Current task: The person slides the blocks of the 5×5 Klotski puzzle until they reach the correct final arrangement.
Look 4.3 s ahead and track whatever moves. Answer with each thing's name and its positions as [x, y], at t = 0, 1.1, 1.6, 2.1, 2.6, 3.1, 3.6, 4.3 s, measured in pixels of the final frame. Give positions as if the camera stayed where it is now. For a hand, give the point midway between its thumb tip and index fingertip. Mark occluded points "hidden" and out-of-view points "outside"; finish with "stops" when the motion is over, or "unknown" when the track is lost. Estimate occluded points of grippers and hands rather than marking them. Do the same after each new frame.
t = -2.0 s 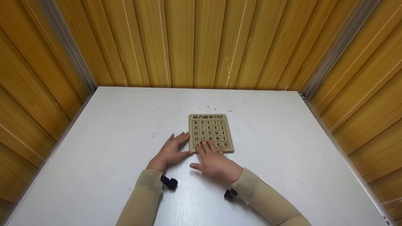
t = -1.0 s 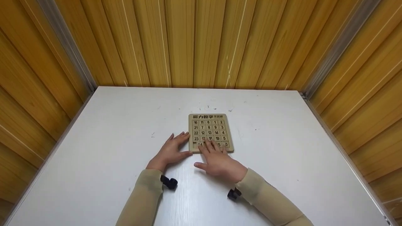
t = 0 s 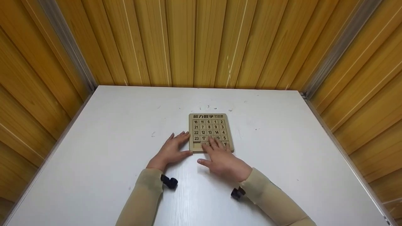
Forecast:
right hand: [203, 153] [198, 145] [199, 148] [199, 152] [199, 148] [199, 140] unknown

